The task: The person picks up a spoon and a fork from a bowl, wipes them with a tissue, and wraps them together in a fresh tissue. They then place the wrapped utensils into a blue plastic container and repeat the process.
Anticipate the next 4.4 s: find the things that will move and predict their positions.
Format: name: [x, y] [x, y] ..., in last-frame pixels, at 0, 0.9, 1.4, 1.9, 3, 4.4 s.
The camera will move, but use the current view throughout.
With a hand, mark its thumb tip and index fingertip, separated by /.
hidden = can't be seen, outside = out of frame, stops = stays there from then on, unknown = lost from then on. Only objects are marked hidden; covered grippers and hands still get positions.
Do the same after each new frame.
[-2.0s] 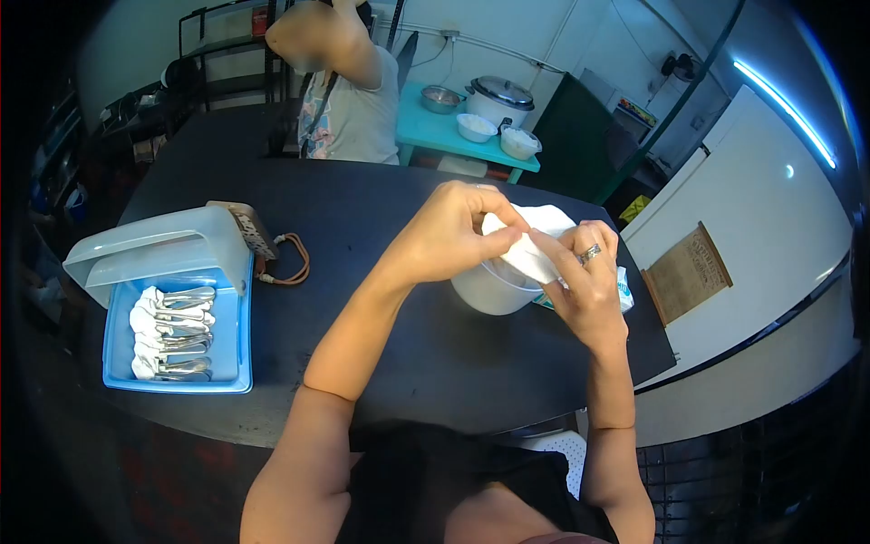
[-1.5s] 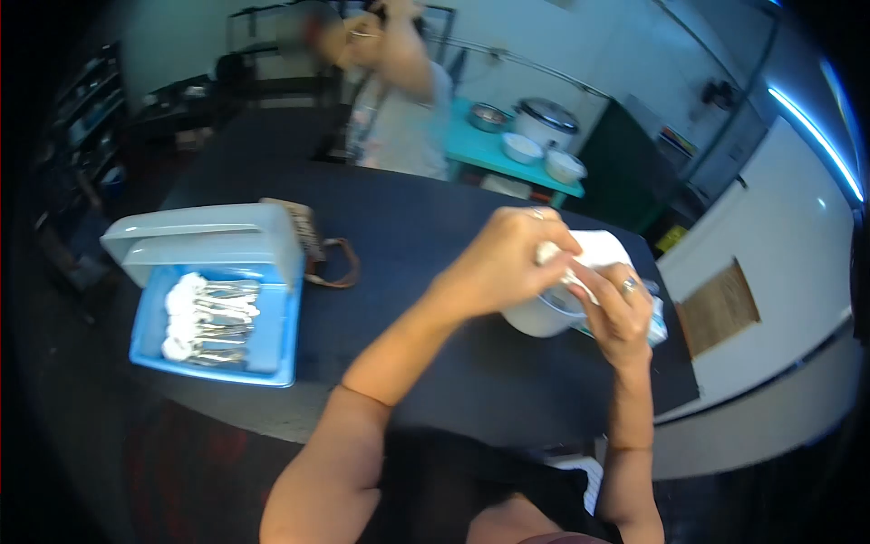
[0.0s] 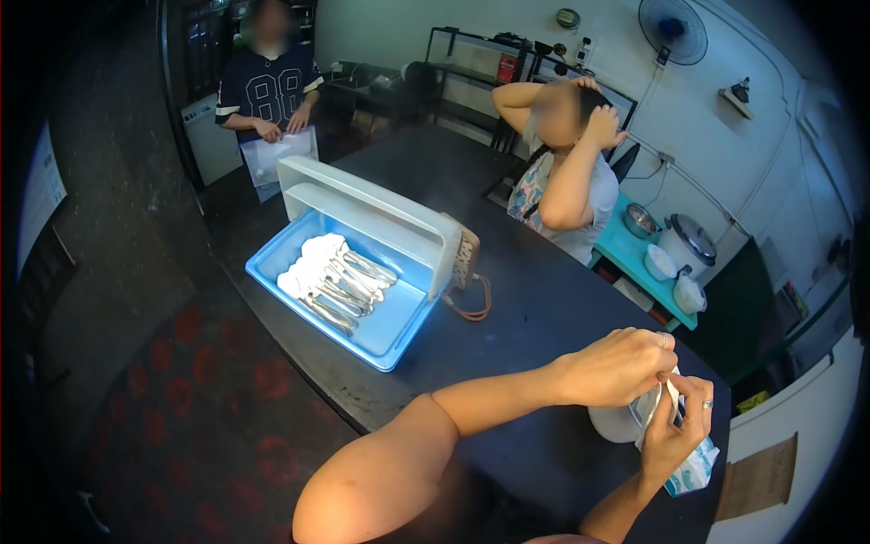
spoon and fork set with white tissue: [666, 392] [661, 393] [666, 371] [673, 362] [681, 384] [672, 361]
left hand: [655, 377]/[657, 370] [664, 378]/[661, 372] [675, 344]/[672, 340] [685, 342]/[676, 335] [678, 401]/[710, 348] [688, 334]/[684, 339]
right hand: [666, 388]/[675, 377] [663, 402]/[671, 376] [669, 373]/[688, 358] [661, 370]/[677, 359] [671, 384]/[686, 377] [681, 359]/[699, 347]

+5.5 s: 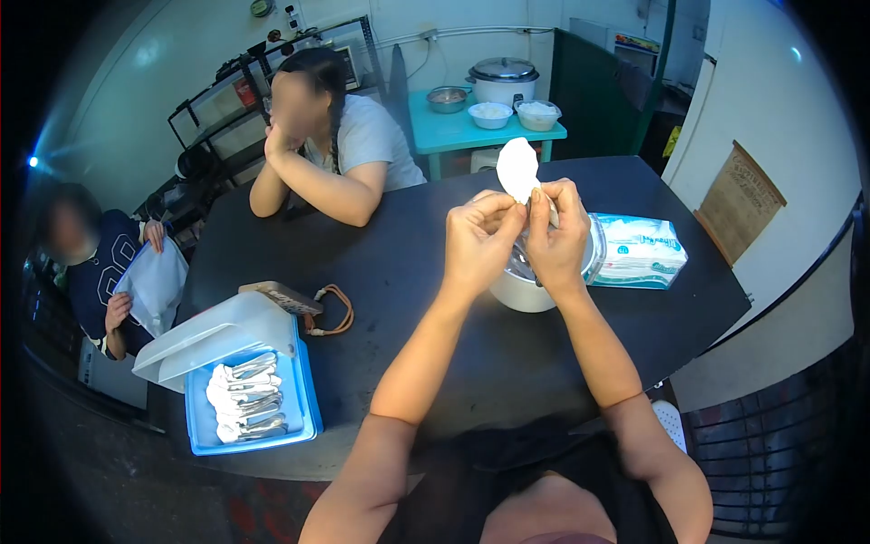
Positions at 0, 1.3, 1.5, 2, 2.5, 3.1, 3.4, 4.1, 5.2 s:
spoon and fork set with white tissue: [525, 204] [489, 197] [491, 198] [505, 203] [514, 211] [502, 203] [508, 203] [487, 193] [500, 194]
left hand: [526, 205]/[525, 201] [490, 189]/[496, 192] [489, 189]/[501, 192] [503, 200]/[512, 199] [506, 206]/[516, 206] [493, 195]/[503, 195] [495, 200]/[502, 196] [485, 187]/[492, 185] [496, 187]/[499, 195]
right hand: [534, 188]/[538, 193] [516, 205]/[515, 203] [517, 204]/[512, 196] [511, 194]/[510, 183] [523, 188]/[517, 183] [515, 201]/[504, 184] [518, 198]/[510, 205] [510, 211]/[508, 190] [513, 199]/[502, 179]

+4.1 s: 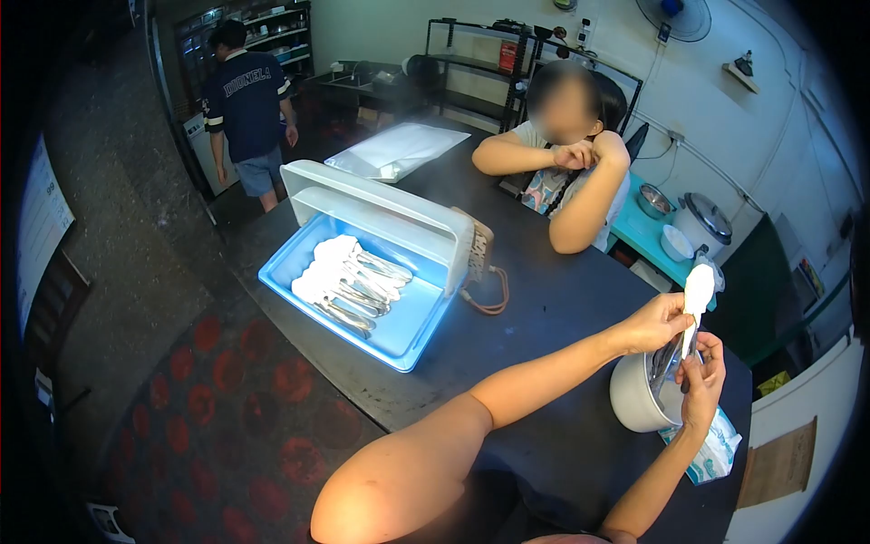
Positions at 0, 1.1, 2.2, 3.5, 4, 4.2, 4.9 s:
spoon and fork set with white tissue: [691, 322] [698, 330] [701, 346] [706, 355] [709, 363] [709, 363] [709, 371]
left hand: [695, 318]/[698, 320] [700, 324]/[696, 330] [691, 343]/[695, 342] [702, 353]/[695, 354] [705, 363]/[704, 375] [710, 358]/[708, 369] [711, 365]/[701, 380]
right hand: [693, 346]/[699, 331] [700, 340]/[709, 322] [706, 350]/[708, 349] [720, 351]/[744, 335] [721, 349]/[728, 333] [722, 346]/[724, 332] [737, 350]/[723, 340]

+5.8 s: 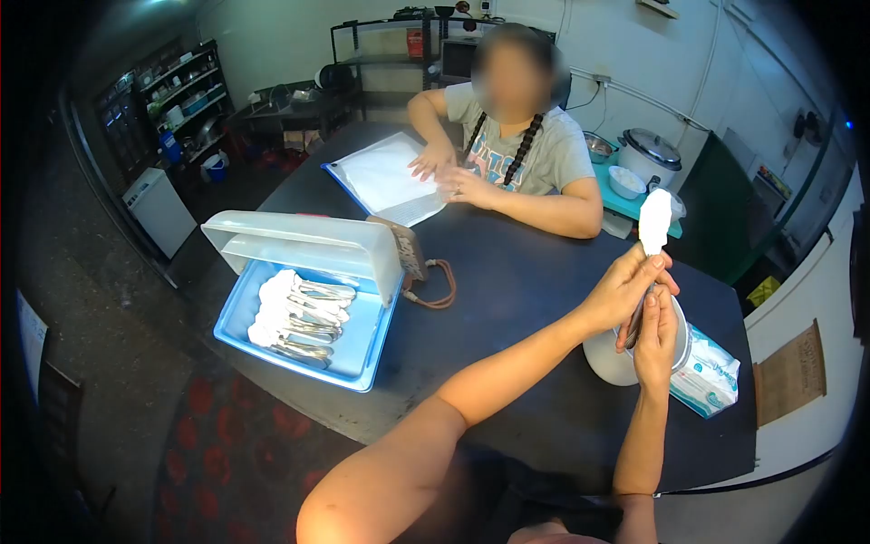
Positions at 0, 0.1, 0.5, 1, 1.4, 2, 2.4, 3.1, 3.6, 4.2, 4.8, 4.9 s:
spoon and fork set with white tissue: [650, 258] [649, 258] [645, 251] [629, 245] [608, 229] [620, 262] [602, 274] [585, 268] [582, 261] [306, 316] [297, 304] [293, 299]
left hand: [654, 246]/[666, 261] [659, 256]/[667, 278] [648, 239]/[653, 276] [637, 230]/[644, 263] [612, 208]/[620, 242] [635, 231]/[656, 251] [608, 209]/[624, 232] [594, 200]/[612, 214] [585, 241]/[610, 206] outside/[619, 525] outside/[606, 484] outside/[604, 485]
right hand: [653, 288]/[633, 299] [654, 286]/[634, 294] [652, 287]/[634, 309] [641, 290]/[619, 308] [610, 301]/[591, 322] [630, 318]/[604, 329] [619, 330]/[592, 340] [609, 316]/[580, 328] [596, 321]/[581, 285] [360, 323]/[328, 308] [322, 322]/[293, 303] [322, 318]/[291, 297]

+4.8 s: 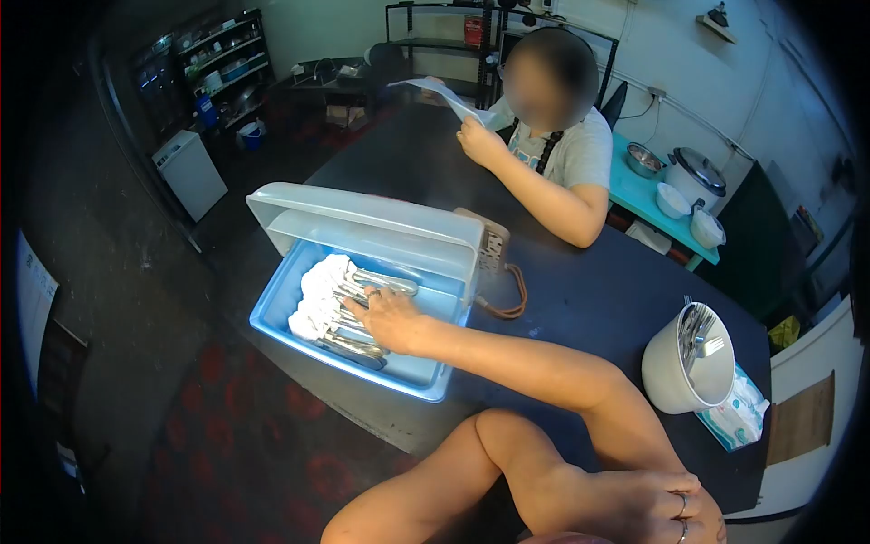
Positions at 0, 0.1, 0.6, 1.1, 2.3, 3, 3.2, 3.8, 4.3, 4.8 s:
left hand: outside/[698, 513] outside/[691, 514] [701, 442]/[743, 396] [606, 255]/[602, 216] [613, 277]/[611, 256] [610, 269]/[610, 234] [616, 279]/[619, 261] [623, 289]/[627, 274] [612, 273]/[610, 252] unknown
right hand: [381, 319]/[348, 294] [384, 316]/[349, 289] [590, 373]/[589, 378] [589, 383]/[589, 367] [590, 383]/[589, 368] [590, 384]/[587, 369] [589, 384]/[589, 370] [586, 388]/[585, 380] [583, 390]/[586, 390] unknown

